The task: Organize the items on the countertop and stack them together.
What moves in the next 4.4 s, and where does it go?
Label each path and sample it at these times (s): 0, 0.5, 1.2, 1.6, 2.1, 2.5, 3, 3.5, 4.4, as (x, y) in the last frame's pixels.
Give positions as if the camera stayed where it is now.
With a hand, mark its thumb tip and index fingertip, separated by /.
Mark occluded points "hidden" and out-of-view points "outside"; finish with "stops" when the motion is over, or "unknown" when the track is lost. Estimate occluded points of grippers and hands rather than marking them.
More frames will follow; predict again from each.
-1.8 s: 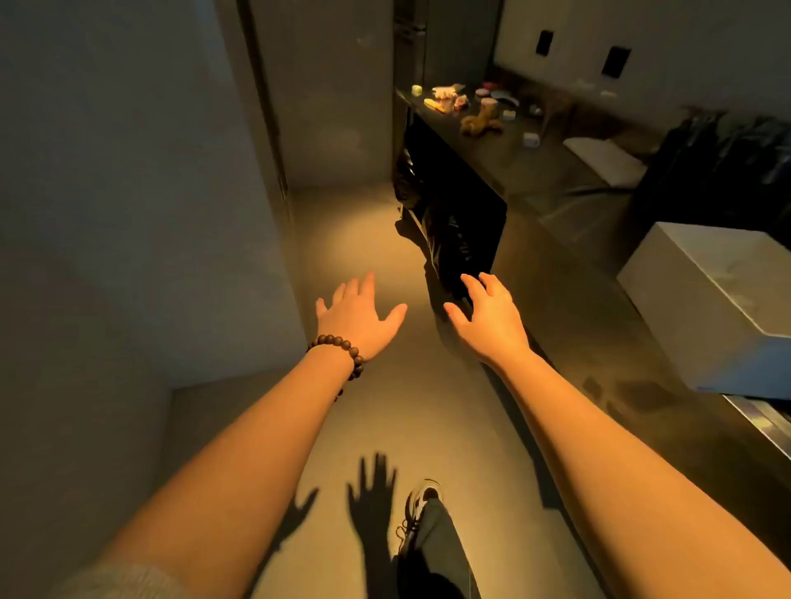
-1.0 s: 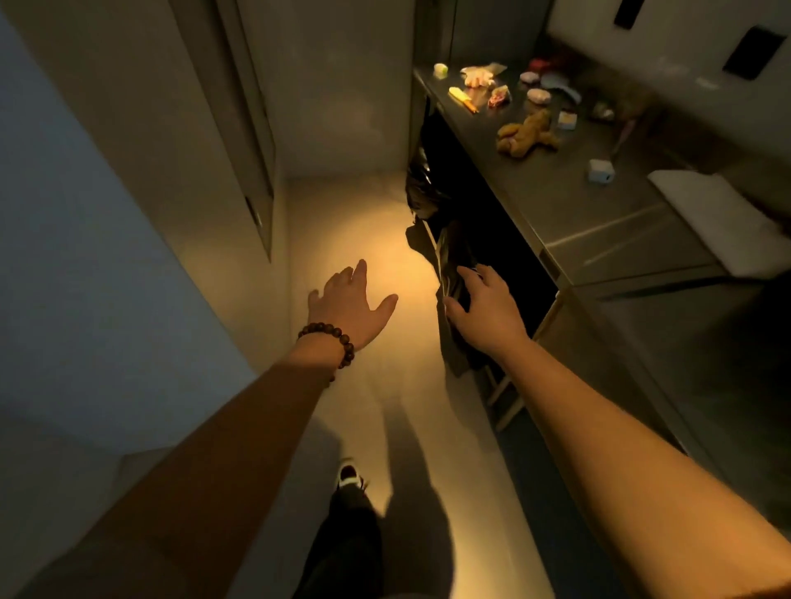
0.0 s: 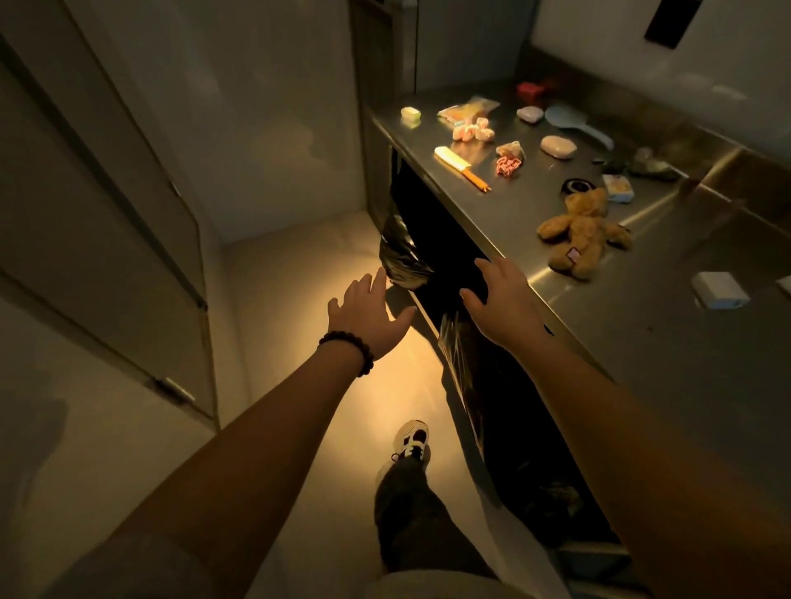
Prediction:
yellow comb with orange handle: (461, 168) (461, 168) (461, 168) (461, 168) (461, 168) (462, 171) (520, 138) (617, 141) (634, 134)
left hand: (411, 304)/(380, 268) (470, 162)/(455, 136) (503, 145)/(500, 127) (477, 132)/(484, 115) (455, 155)/(471, 140) (450, 164)/(459, 157) (507, 131)/(517, 122) (600, 139)/(613, 130) (608, 147)/(625, 131)
right hand: (464, 286)/(480, 256) (506, 169)/(524, 155) (530, 154)/(552, 144) (504, 143)/(528, 137) (473, 151)/(497, 144) (464, 172)/(470, 173) (528, 150)/(534, 147) (630, 153)/(632, 154) (627, 164)/(647, 159)

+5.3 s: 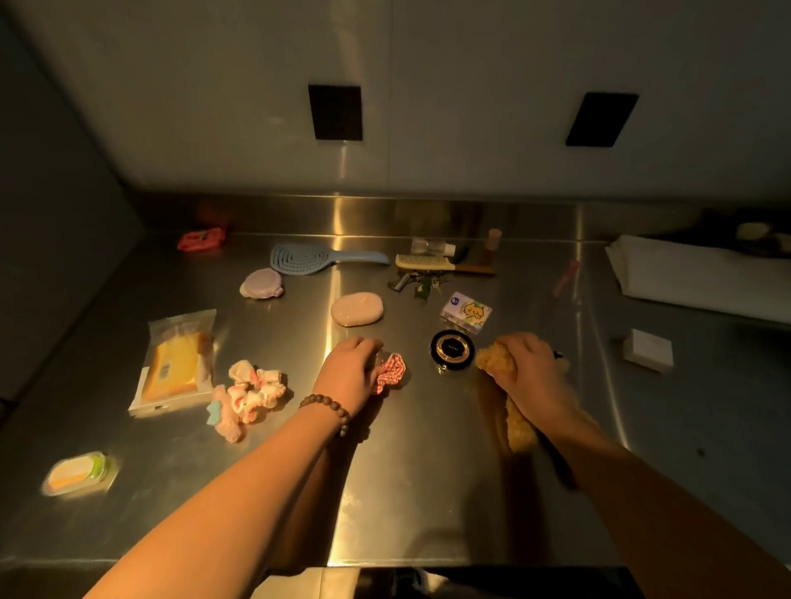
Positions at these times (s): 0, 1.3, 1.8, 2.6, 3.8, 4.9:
brown teddy bear: (519, 389) (468, 263) (495, 277) (482, 270) (484, 258) (484, 258)
red checkered scrunchie with plush charm: (387, 369) (432, 259) (417, 258) stops
pink lip gloss tube: (566, 278) (566, 278) (566, 278) (512, 235) (508, 226) (508, 226)
pink oval case: (357, 309) (357, 309) (357, 309) (357, 309) (351, 300) (403, 275)
black round compact with gold ring: (452, 350) (452, 350) (452, 350) (452, 350) (448, 344) (432, 298)
small cartoon tissue pack: (466, 312) (466, 312) (466, 312) (466, 312) (464, 304) (462, 271)
left hand: (376, 365)/(381, 342) (452, 262)/(433, 226) (504, 311)/(475, 244) (478, 277)/(469, 227) (419, 326)/(374, 275) (438, 307)/(415, 255)
right hand: (496, 366)/(498, 335) (463, 256)/(477, 215) (558, 277)/(586, 254) (508, 240)/(507, 233) (425, 338)/(446, 294) (430, 274)/(445, 257)

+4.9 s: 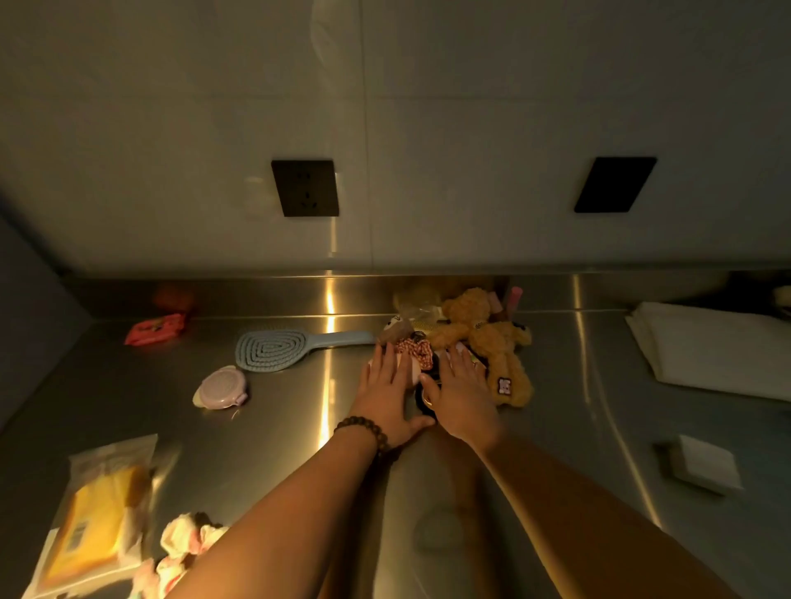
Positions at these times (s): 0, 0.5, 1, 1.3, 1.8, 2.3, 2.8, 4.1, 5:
black round compact with gold ring: (429, 395) (445, 390) stops
small white box: (706, 464) (706, 464) (646, 426) (553, 367) (547, 362) stops
yellow item in clear packet: (95, 519) (95, 519) (95, 519) (95, 519) (95, 519) (95, 519) (80, 507) (356, 359) (344, 362)
pastel pink scrunchie: (177, 550) (177, 550) (177, 550) (177, 550) (177, 550) (177, 550) (204, 527) (436, 409) (398, 407)
left hand: (437, 415)/(406, 346) (483, 460)/(456, 394) (497, 439)/(461, 379) (481, 425)/(441, 369) (437, 419)/(385, 366) (111, 578)/(17, 555) outside (347, 376)/(329, 339) (182, 337)/(157, 315)
right hand: (425, 370)/(442, 345) (588, 471)/(602, 436) (614, 444)/(642, 408) (536, 384)/(544, 352) (455, 405)/(462, 359) (151, 577)/(153, 499) outside/(46, 537) (357, 387)/(362, 357) (197, 382)/(208, 344)

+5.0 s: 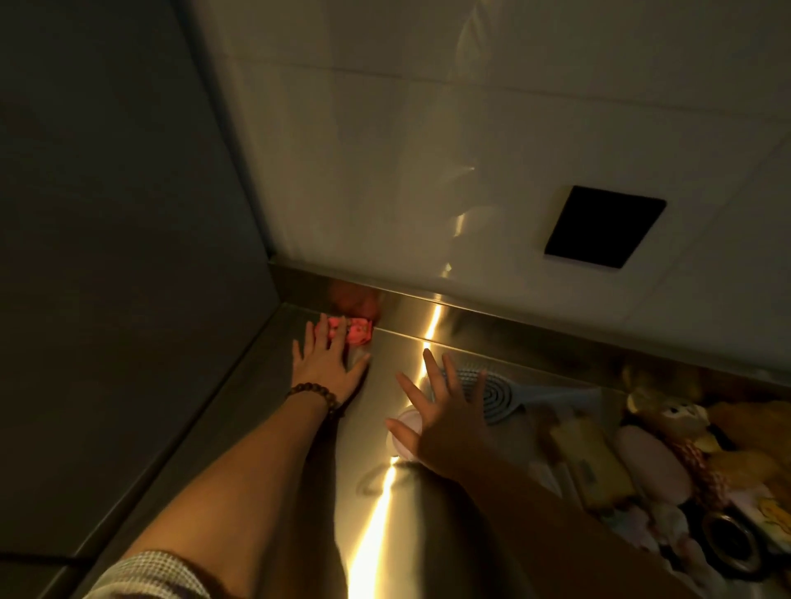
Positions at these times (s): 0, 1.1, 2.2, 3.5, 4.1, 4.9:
red packet: (350, 330) (398, 516) (671, 407) (656, 403) stops
lilac round case: (409, 435) (458, 592) (730, 431) (740, 439) stops
blue hairbrush: (494, 396) (494, 396) (494, 396) (525, 401) (560, 413) (556, 455)
left hand: (367, 352)/(342, 318) (408, 552)/(385, 477) (664, 420)/(648, 388) (561, 464)/(477, 378) (597, 470)/(515, 382) outside
right hand: (389, 422)/(399, 373) outside/(441, 524) (731, 448)/(745, 403) (551, 418)/(548, 377) (600, 434)/(603, 385) outside

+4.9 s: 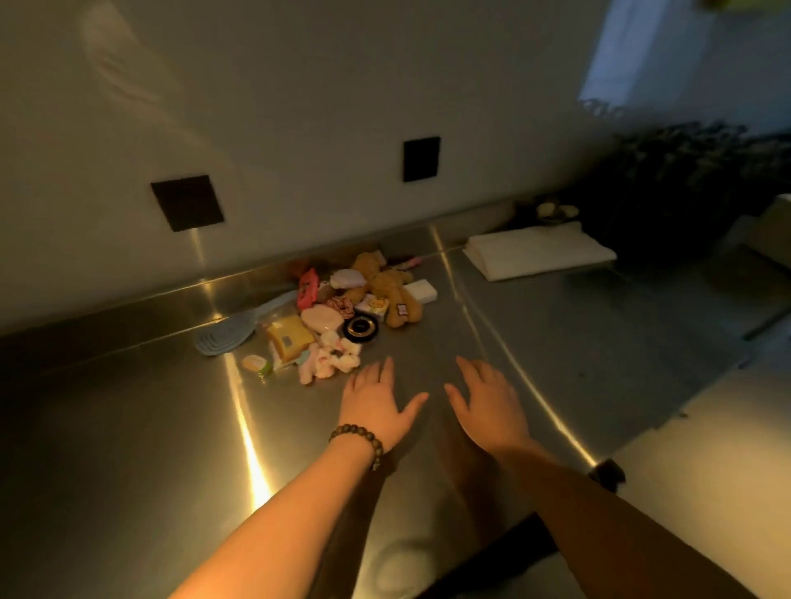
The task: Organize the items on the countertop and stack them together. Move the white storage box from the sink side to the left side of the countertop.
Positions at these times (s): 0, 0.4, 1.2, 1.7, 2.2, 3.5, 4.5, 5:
white storage box: (776, 228) (776, 228) (776, 228) (776, 228) outside outside (686, 385) (554, 435)
left hand: (425, 388)/(387, 350) (565, 434)/(528, 379) outside outside outside outside outside (740, 478)/(715, 499)
right hand: (449, 380)/(461, 353) (616, 444)/(634, 424) outside outside outside outside outside (670, 346)/(618, 298)

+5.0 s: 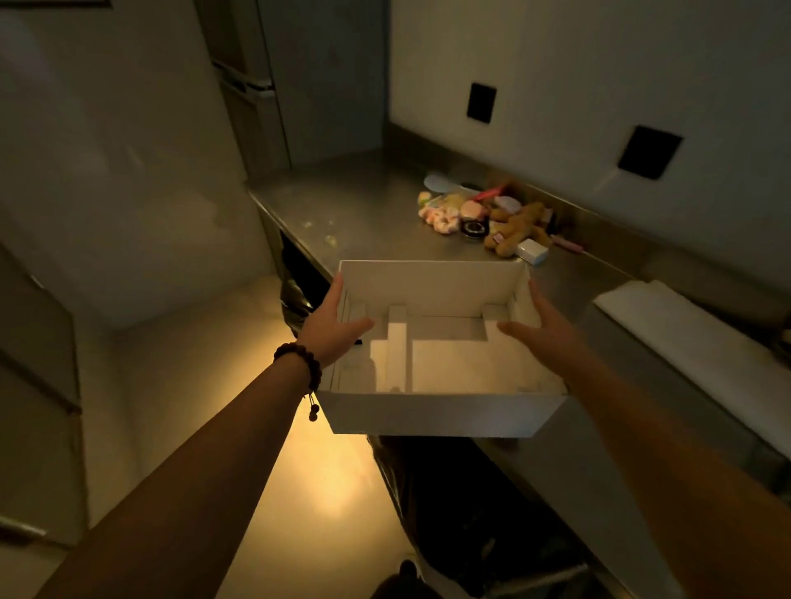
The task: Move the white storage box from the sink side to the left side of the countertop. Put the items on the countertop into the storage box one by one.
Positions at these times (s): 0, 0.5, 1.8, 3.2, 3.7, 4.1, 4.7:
white storage box: (435, 348) (391, 239) (346, 160) (340, 152) stops
blue hairbrush: (444, 185) (444, 185) (444, 185) (448, 185) (448, 188) (447, 148) (385, 112)
left hand: (373, 316)/(345, 266) (343, 216)/(315, 184) (317, 151)/(304, 129) (452, 175)/(437, 160) (448, 179)/(432, 158) (443, 134)/(433, 113) (375, 100)/(365, 80)
right hand: (496, 318)/(530, 276) (434, 216)/(459, 188) (375, 157)/(387, 131) (464, 178)/(471, 173) (462, 191)/(466, 186) (456, 159)/(462, 152) (400, 115)/(403, 107)

